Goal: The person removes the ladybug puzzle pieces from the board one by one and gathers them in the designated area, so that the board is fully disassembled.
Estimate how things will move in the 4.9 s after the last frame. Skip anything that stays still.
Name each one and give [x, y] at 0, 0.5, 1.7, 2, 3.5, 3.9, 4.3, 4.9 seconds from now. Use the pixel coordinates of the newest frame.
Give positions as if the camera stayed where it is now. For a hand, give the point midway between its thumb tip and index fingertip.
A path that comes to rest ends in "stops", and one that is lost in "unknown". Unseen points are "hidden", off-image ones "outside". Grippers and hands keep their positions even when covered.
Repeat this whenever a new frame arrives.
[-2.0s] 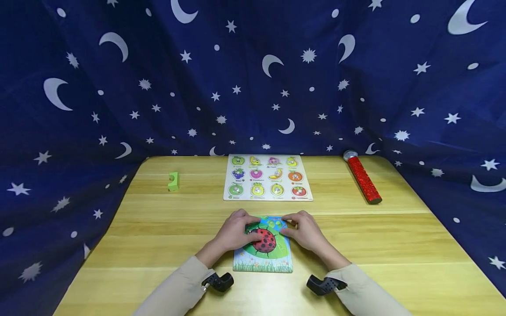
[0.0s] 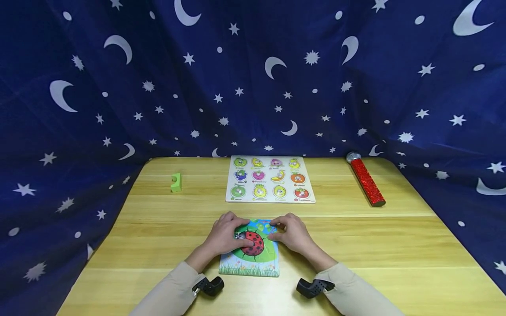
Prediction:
blue flowered corner puzzle piece: [267, 228] [268, 228] [266, 227] [265, 228] [326, 225] [332, 225] stops
right hand: [275, 234] [275, 234] [275, 234] [276, 234] [339, 227] [344, 229] stops

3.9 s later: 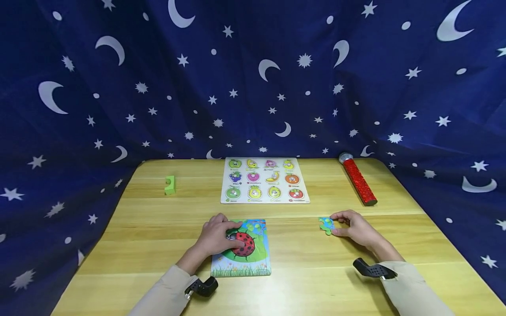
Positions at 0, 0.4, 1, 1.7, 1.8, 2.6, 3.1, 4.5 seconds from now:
right hand: [338, 228] [339, 228] [338, 228] [285, 229] [277, 231] [256, 236] stops

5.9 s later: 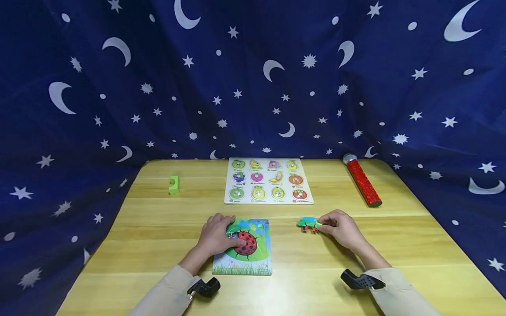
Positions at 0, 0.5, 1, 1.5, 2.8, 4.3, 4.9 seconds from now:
left hand: [244, 233] [244, 233] [244, 233] [244, 234] [243, 233] [232, 235] [231, 236]
right hand: [326, 227] [330, 228] [325, 228] [323, 229] [249, 236] [239, 233] [240, 233]

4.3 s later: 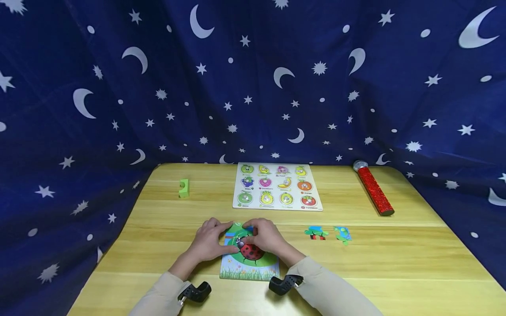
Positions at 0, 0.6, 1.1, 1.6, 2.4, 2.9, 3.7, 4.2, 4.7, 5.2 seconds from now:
green corner puzzle piece with ladybug eyes: [235, 230] [235, 230] [235, 230] [231, 230] [232, 231] [232, 231] [232, 231] [248, 228] [284, 224] [290, 232]
right hand: [247, 236] [247, 237] [247, 237] [242, 236] [241, 235] [240, 235] [240, 235] [256, 231] [293, 227] [300, 234]

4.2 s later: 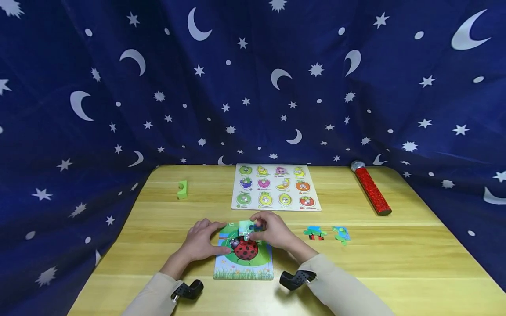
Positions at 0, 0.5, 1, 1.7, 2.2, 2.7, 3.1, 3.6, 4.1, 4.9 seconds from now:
ladybug puzzle board: [244, 250] [241, 250] [240, 250] [241, 251] [240, 251] [240, 251] [240, 252] [243, 259] [243, 265] [244, 264]
green corner puzzle piece with ladybug eyes: [247, 229] [282, 225] [288, 232] stops
left hand: [232, 240] [229, 240] [228, 240] [228, 241] [228, 241] [229, 242] [229, 243] [232, 250] [233, 255] [250, 275]
right hand: [255, 231] [291, 228] [299, 234] [299, 235] [299, 235] [301, 235] [297, 235] [268, 256] [267, 268] [267, 267]

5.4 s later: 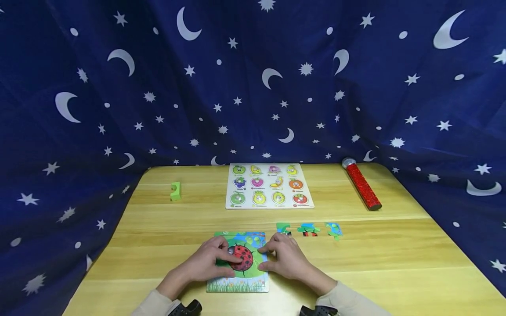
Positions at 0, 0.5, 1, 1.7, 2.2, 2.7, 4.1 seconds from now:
light green puzzle piece with red spotted shell: [255, 261] [254, 261] [256, 259] [255, 258] [258, 256] [316, 246] [344, 251]
right hand: [263, 264] [264, 263] [264, 263] [264, 265] [267, 261] [328, 252] [358, 254]

